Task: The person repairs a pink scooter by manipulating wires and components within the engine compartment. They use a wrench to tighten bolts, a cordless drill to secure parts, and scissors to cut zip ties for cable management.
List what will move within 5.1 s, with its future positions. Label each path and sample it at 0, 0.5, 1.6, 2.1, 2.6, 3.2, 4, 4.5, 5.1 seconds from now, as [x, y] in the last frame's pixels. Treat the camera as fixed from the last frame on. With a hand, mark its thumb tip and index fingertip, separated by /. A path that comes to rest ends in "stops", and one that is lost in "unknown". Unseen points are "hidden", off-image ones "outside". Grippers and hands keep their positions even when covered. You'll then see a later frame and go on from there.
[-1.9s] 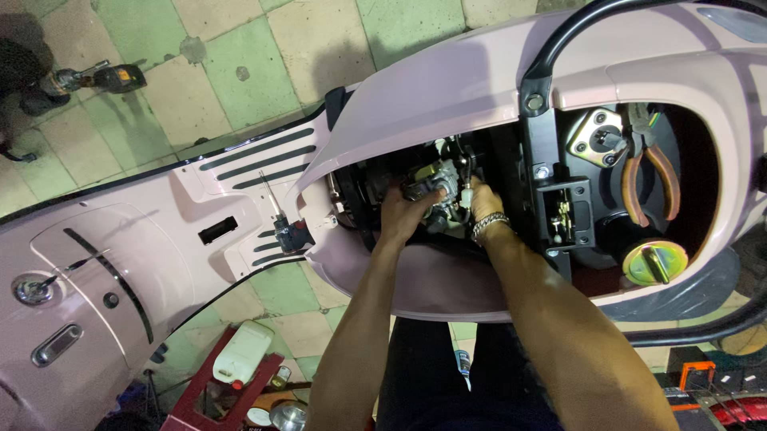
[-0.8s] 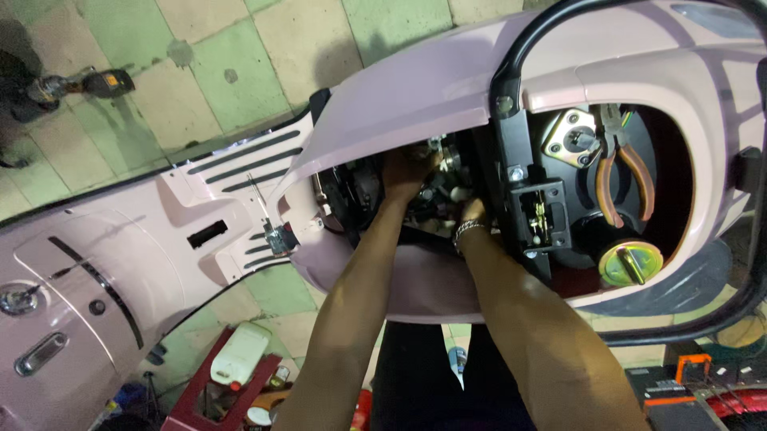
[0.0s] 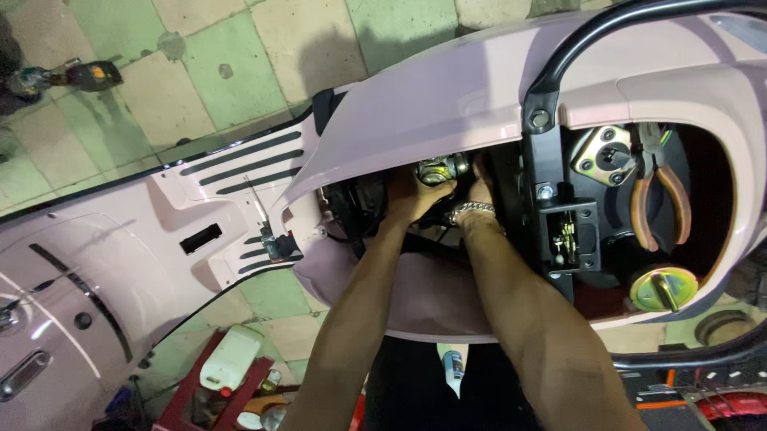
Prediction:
metal carburetor with brass cap: [437, 171] [438, 176] hidden hidden hidden [443, 194] [429, 192] stops
left hand: [457, 187]/[435, 165] [456, 193]/[423, 155] unknown
right hand: [477, 155]/[460, 152] [477, 161]/[466, 155] [484, 165]/[465, 163] [457, 159]/[440, 176] [469, 170]/[454, 185] [456, 173]/[459, 188] [458, 175]/[455, 201] [453, 178]/[453, 202] [453, 171]/[466, 194]

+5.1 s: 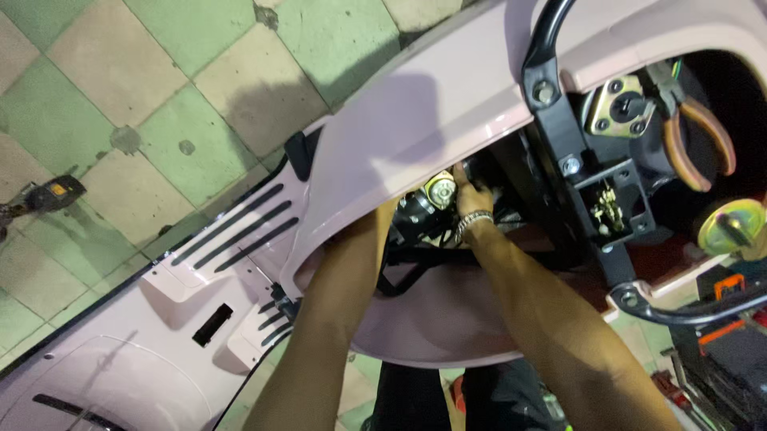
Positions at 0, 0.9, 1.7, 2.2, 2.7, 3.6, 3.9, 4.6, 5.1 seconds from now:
metal carburetor with brass cap: [439, 192] [448, 191] [454, 203] stops
left hand: [420, 141]/[404, 123] [420, 142]/[404, 130] [449, 234]/[453, 232] [470, 255]/[480, 254] [407, 249]/[419, 248] [451, 233]/[446, 236] [454, 236]/[449, 232] [457, 205]/[462, 212] [460, 214]/[462, 218]
right hand: [457, 163]/[476, 183] [459, 175]/[470, 169] [483, 228]/[475, 229] [466, 211]/[474, 212] [468, 227]/[475, 233] [490, 204]/[495, 184] [488, 187]/[497, 183] [474, 200]/[469, 203] [483, 184]/[495, 200]

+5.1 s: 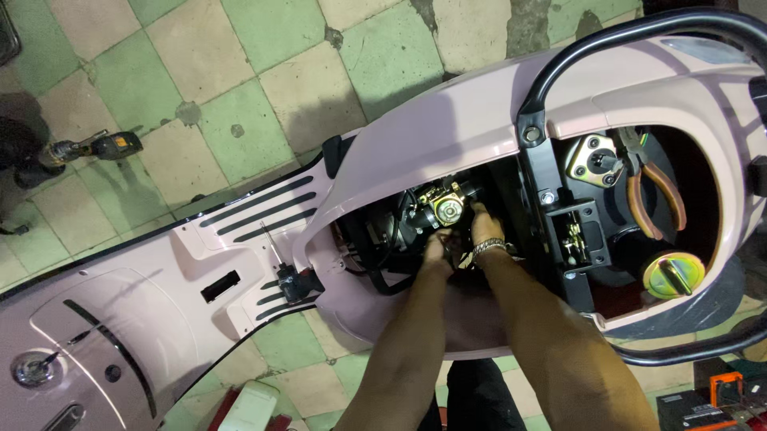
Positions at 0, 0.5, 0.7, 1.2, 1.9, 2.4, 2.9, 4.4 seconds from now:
metal carburetor with brass cap: [447, 210] [447, 210] [447, 210] [447, 210] [461, 215] [457, 213] [441, 224] [441, 224]
left hand: [454, 230]/[454, 234] [460, 226]/[461, 230] [462, 227]/[462, 231] [460, 235]/[464, 236] [456, 186]/[454, 169] [459, 135]/[454, 119] [439, 181]/[437, 174] [414, 223]/[399, 211]
right hand: [477, 205]/[486, 223] [475, 208]/[467, 214] [474, 209]/[467, 219] [477, 215]/[467, 218] [474, 210]/[467, 216] [478, 208]/[472, 202] [458, 230]/[478, 230] [423, 227]/[423, 216]

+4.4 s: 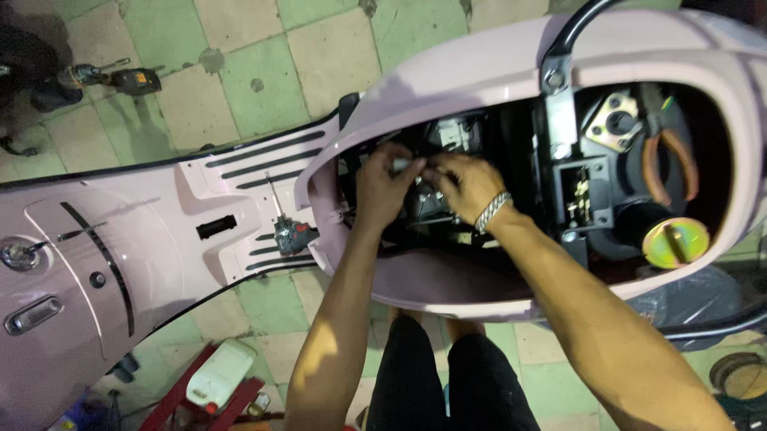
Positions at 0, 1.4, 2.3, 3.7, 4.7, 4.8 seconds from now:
black wire harness with white connector: [405, 166] [438, 114] [440, 116] [433, 115] [413, 123] [406, 125]
left hand: [422, 164]/[409, 155] [423, 94]/[430, 101] [434, 103]/[430, 99] [397, 92]/[403, 97] [384, 133]/[379, 127] [386, 130]/[384, 126]
right hand: [429, 171]/[431, 163] [442, 125]/[439, 123] [437, 128]/[445, 119] [394, 129]/[414, 125] [403, 127]/[419, 118] [395, 129]/[407, 115]

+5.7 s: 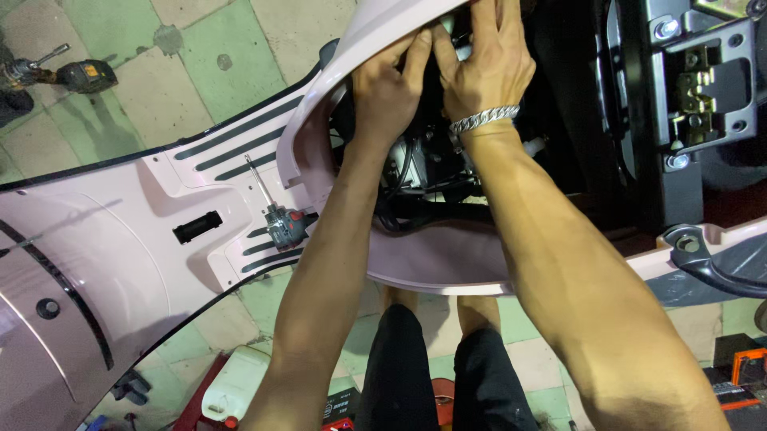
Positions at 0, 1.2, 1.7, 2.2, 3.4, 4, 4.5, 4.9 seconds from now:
black wire harness with white connector: [443, 24] [435, 20] [470, 26] hidden hidden hidden hidden hidden
left hand: [425, 34]/[427, 27] [432, 31]/[413, 12] [442, 44]/[428, 46] [438, 24]/[421, 28] [410, 28]/[384, 37] [581, 320]/[590, 311] outside outside
right hand: [436, 21]/outside [475, 58]/[480, 33] [504, 42]/[510, 13] [506, 25]/[499, 26] [490, 22]/[487, 30] [581, 386]/[584, 354] outside outside

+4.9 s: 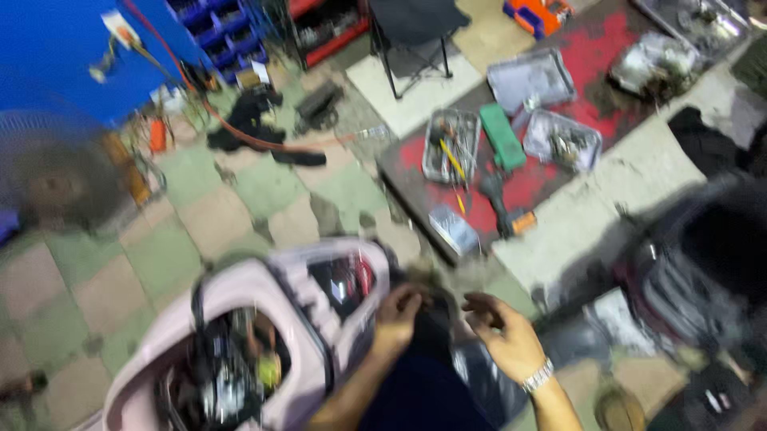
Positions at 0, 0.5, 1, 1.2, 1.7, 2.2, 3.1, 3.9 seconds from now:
scissors with yellow and orange handles: hidden hidden outside outside outside outside [239, 106] [295, 283]
left hand: [418, 299]/[427, 297] [342, 197]/[350, 193] [274, 161]/[276, 152] [248, 123]/[247, 117] outside outside [228, 75]/[222, 84] [265, 329]/[261, 336]
right hand: [471, 326]/[468, 301] [403, 196]/[398, 179] [297, 149]/[291, 144] [258, 124]/[253, 117] [244, 77]/[238, 70] [284, 58]/[280, 47] [301, 95]/[292, 87] [291, 297]/[293, 297]

